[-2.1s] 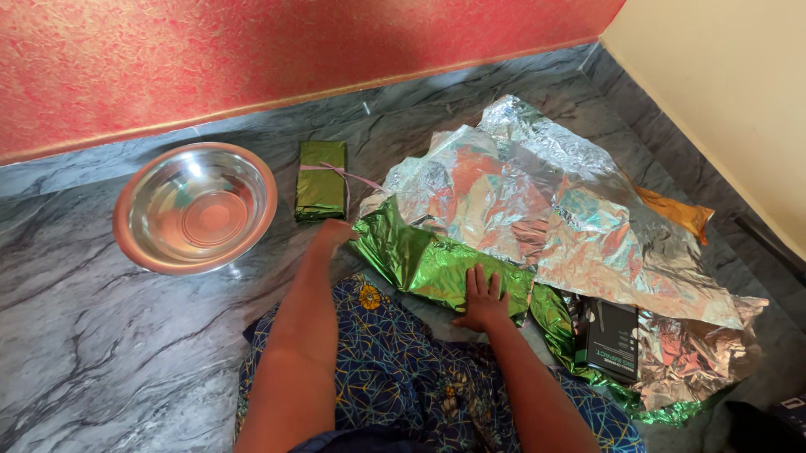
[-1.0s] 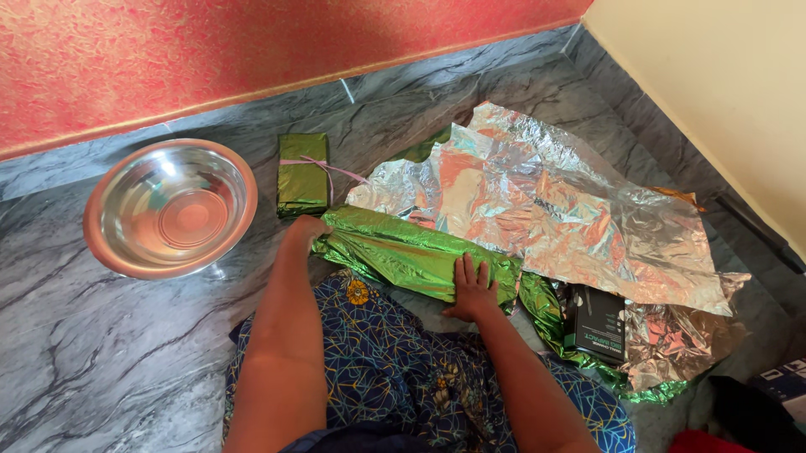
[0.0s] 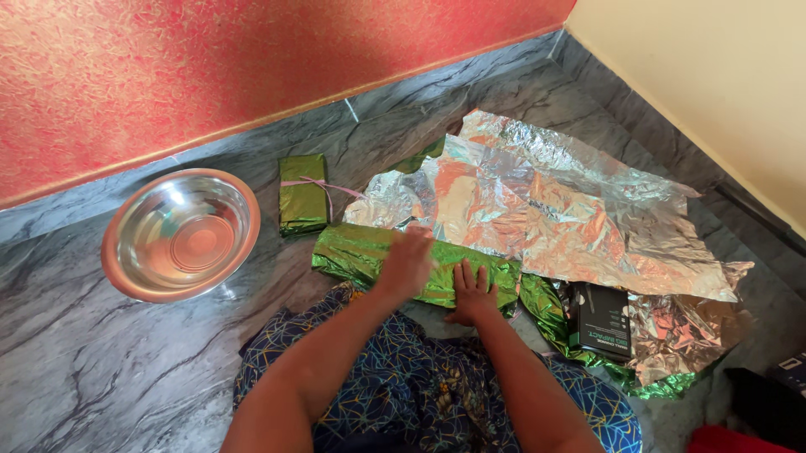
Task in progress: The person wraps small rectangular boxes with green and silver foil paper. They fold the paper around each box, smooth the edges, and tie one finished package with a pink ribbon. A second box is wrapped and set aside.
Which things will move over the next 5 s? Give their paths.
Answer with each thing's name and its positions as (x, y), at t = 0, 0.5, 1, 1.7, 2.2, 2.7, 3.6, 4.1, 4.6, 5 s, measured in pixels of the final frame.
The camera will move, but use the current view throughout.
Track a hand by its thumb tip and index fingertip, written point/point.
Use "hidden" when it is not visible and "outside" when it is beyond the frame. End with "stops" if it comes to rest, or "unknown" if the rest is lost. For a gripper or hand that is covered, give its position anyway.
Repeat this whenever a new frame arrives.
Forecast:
left hand: (432, 263)/(429, 241) (446, 292)/(440, 260) (439, 281)/(428, 252) stops
right hand: (445, 323)/(458, 264) (444, 322)/(458, 264) (444, 323)/(456, 264) (438, 315)/(456, 267) (493, 299)/(534, 266) (508, 281)/(514, 295) (528, 302)/(536, 315) (501, 285)/(514, 291) (506, 287)/(511, 293) (497, 288)/(498, 290)

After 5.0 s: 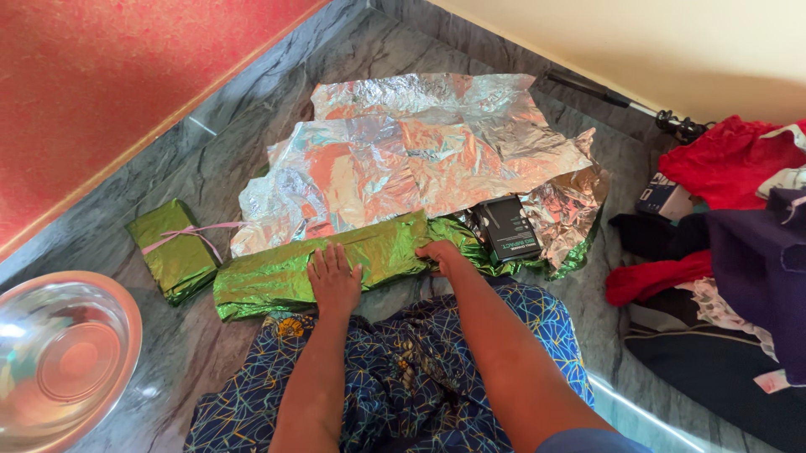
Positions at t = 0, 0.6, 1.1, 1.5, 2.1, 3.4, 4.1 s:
green and silver foil wrapping sheet: (327, 234) (324, 236) (326, 234) (327, 236) (328, 235) (326, 225) (326, 216)
left hand: (359, 266)/(337, 244) (359, 267)/(337, 245) (358, 266)/(336, 244) (357, 267)/(336, 245) (356, 269)/(335, 246) (356, 254)/(336, 230) (353, 239)/(337, 219)
right hand: (414, 248)/(417, 249) (405, 250)/(413, 239) (413, 236)/(418, 229) (439, 210)/(447, 206) (352, 287)/(355, 250) (355, 273)/(361, 233) (352, 257)/(361, 222)

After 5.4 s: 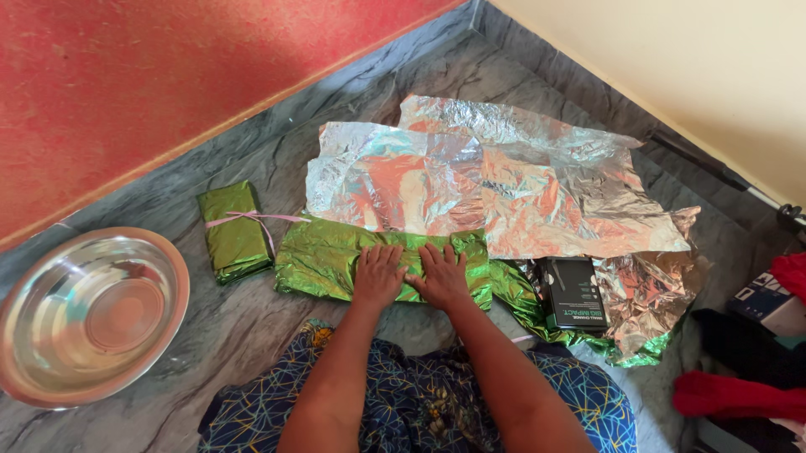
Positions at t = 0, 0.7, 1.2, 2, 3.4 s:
green and silver foil wrapping sheet: (388, 229) (386, 257) stops
left hand: (405, 268)/(399, 247) (402, 298)/(393, 273) (400, 297)/(392, 270) (406, 298)/(396, 272) (407, 295)/(395, 271)
right hand: (407, 278)/(423, 247) (405, 301)/(417, 272) (390, 298)/(391, 268) (491, 277)/(488, 247) (406, 331)/(408, 273)

